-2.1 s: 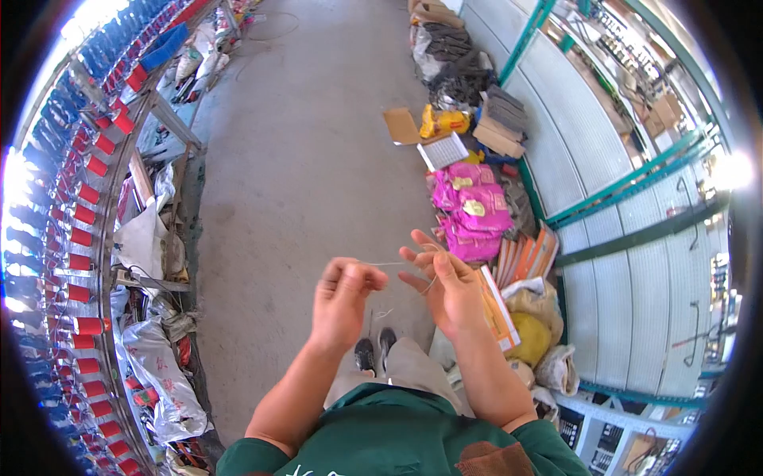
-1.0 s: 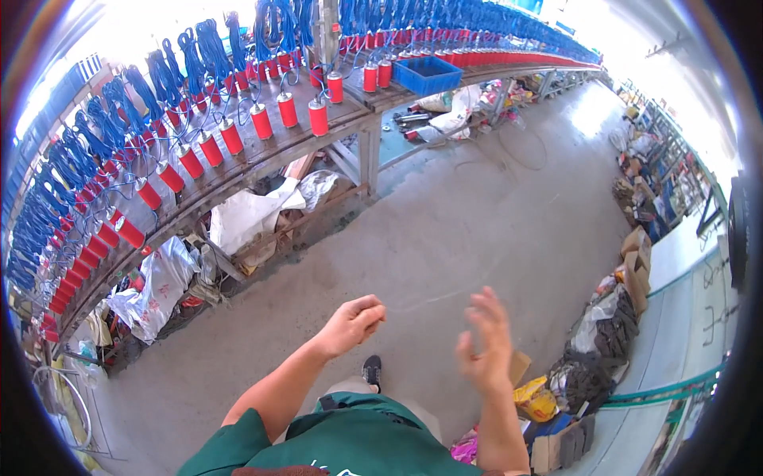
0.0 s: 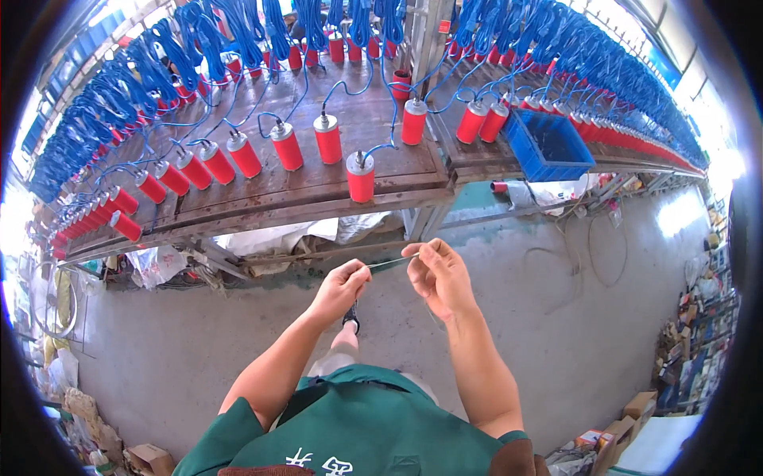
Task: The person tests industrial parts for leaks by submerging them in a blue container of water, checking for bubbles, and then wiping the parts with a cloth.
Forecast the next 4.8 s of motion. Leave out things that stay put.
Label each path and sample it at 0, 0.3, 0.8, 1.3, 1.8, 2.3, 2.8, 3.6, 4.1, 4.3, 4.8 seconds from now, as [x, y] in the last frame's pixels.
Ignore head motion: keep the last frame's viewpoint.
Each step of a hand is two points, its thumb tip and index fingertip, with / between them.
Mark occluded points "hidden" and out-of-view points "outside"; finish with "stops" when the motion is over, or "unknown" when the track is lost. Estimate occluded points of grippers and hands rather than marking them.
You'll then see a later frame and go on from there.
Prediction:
thin pale string: [387, 262] [397, 233] [385, 193] [369, 178] [347, 171] [348, 189] [359, 202] [370, 207] [370, 199] [371, 200] [368, 194]
left hand: [367, 271]/[368, 283] [380, 247]/[380, 248] [354, 138]/[354, 128] [378, 166]/[378, 170] [331, 168]/[331, 170] [329, 190]/[328, 189] [351, 215]/[353, 221] [368, 221]/[369, 227] [375, 221]/[376, 219] [369, 216]/[371, 216] [372, 197]/[372, 204]
right hand: [426, 246]/[425, 256] [411, 201]/[406, 204] [393, 171]/[390, 172] [381, 168]/[380, 165] [378, 176]/[375, 183] [381, 176]/[382, 184] [382, 199]/[385, 209] [370, 220]/[367, 224] [368, 203]/[377, 206] [376, 204]/[379, 206] [370, 209]/[375, 210]

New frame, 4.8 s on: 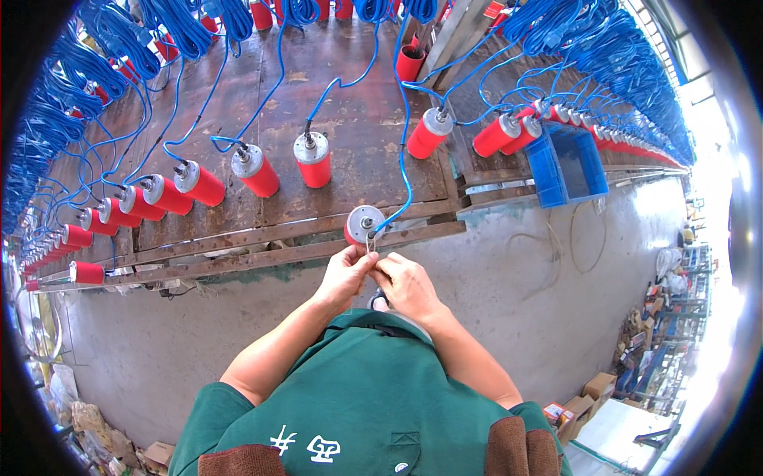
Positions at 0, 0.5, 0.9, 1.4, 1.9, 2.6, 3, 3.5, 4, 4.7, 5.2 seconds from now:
left hand: [375, 250]/[374, 254] [372, 246]/[376, 257] [365, 245]/[371, 253] [362, 245]/[363, 251] [366, 251]/[362, 244] [365, 246]/[364, 242] stops
right hand: [375, 272]/[380, 269] [374, 278]/[378, 273] [381, 252]/[379, 259] [373, 245]/[369, 252] [375, 245]/[367, 252] [383, 239]/[373, 250] [363, 272]/[361, 246] [359, 262]/[357, 254] [362, 263]/[366, 248] [371, 257]/[364, 252] [361, 251]/[352, 247]

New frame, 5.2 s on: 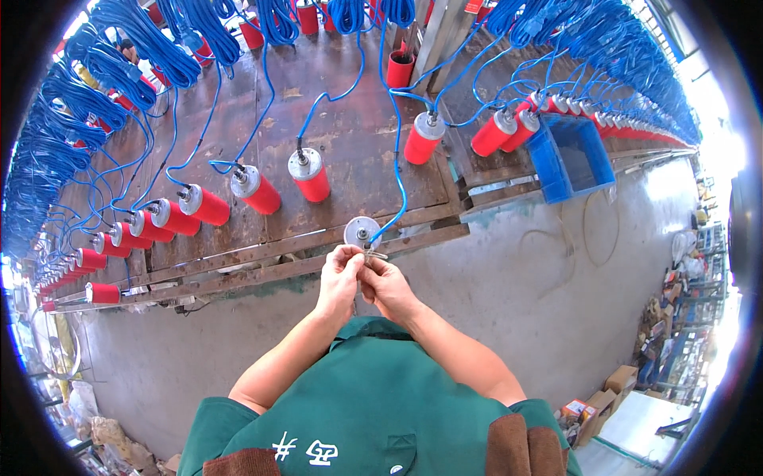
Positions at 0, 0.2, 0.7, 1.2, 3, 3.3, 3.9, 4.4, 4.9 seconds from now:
red cylindrical motor with blue cable: [423, 138] [423, 138] [423, 138] [423, 138] [423, 138] [410, 145] [475, 177] [561, 175] [549, 175]
left hand: [361, 257]/[361, 253] [358, 254]/[359, 251] [356, 253]/[356, 251] [350, 247]/[349, 246] [399, 254]/[387, 244] [420, 144]/[390, 124] [468, 179]/[434, 171] [559, 172]/[541, 172] [541, 168]/[528, 170]
right hand: [361, 263]/[353, 259] [377, 264]/[372, 265] [381, 268]/[382, 271] [389, 260]/[389, 265] [519, 335]/[521, 327] [542, 323]/[542, 317] [590, 266]/[589, 263] [596, 157]/[597, 153] [583, 146]/[581, 143]

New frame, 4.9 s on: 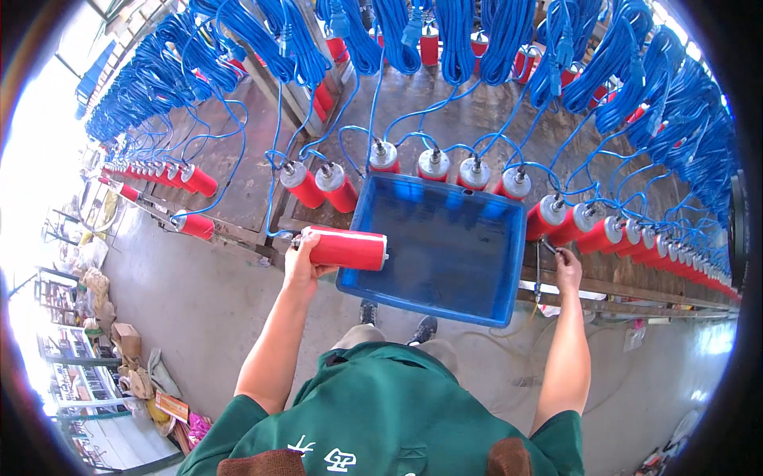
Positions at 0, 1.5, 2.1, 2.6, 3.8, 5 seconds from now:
metal T-handle valve rod: [550, 248] [404, 241] [410, 247] stops
left hand: [313, 233]/[323, 233] [309, 224]/[333, 230] stops
right hand: [557, 254]/[559, 249] [427, 244]/[428, 244] [438, 247]/[431, 271] [435, 247]/[434, 257] [424, 254]/[428, 236] [419, 239]/[419, 258]

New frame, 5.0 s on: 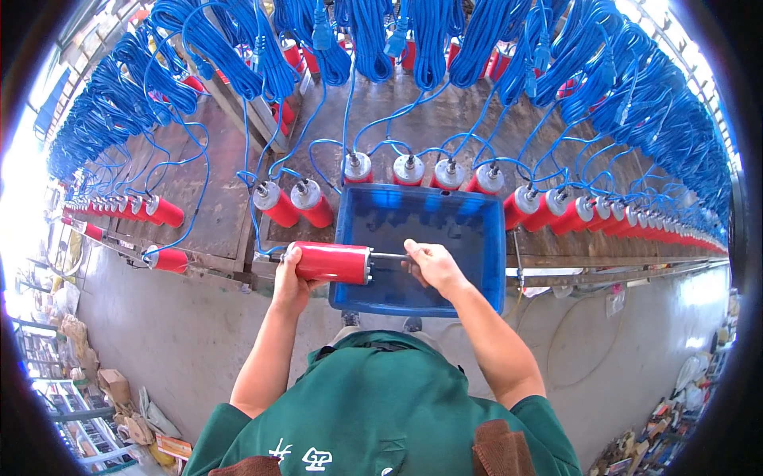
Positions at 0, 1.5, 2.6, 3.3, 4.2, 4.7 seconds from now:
red cylindrical motor with blue cable: [330, 263] [322, 260] [331, 259] [331, 259] [414, 258] [403, 250]
metal T-handle valve rod: [391, 256] [385, 247] [397, 246] [398, 245] [471, 266] [449, 251]
metal air nozzle with hose: [519, 264] [527, 259] [432, 284] [431, 283] [580, 304] [545, 287]
left hand: [297, 245]/[312, 245] [281, 249]/[297, 248] [297, 245]/[312, 245] [300, 246]/[316, 246] [393, 236]/[368, 216] [381, 231]/[378, 238]
right hand: [403, 245]/[404, 263] [522, 243]/[518, 243] [437, 241]/[426, 239] [435, 240]/[427, 239] [591, 268]/[585, 270] [537, 294]/[536, 300]

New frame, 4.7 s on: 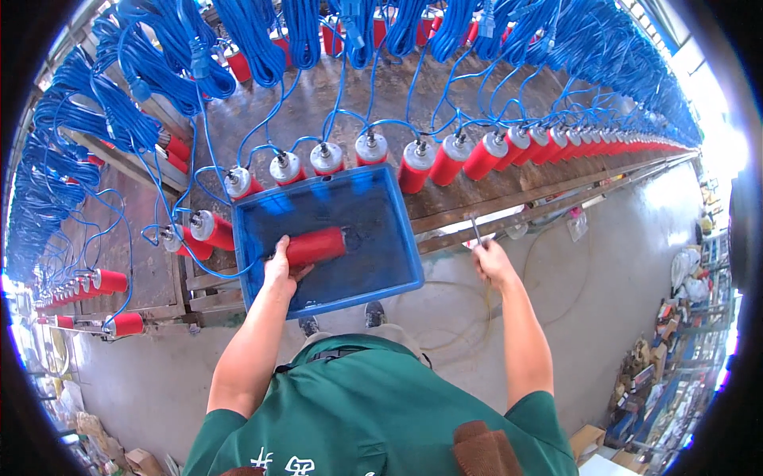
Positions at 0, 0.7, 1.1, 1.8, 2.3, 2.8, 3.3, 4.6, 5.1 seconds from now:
metal T-handle valve rod: [364, 232] [356, 215] stops
metal air nozzle with hose: [478, 238] [468, 201] [457, 204] stops
left hand: [288, 235]/[292, 242] [309, 280]/[302, 259] [306, 288]/[303, 283] stops
right hand: [475, 247]/[476, 254] [459, 223]/[467, 205] [417, 246]/[424, 228] unknown

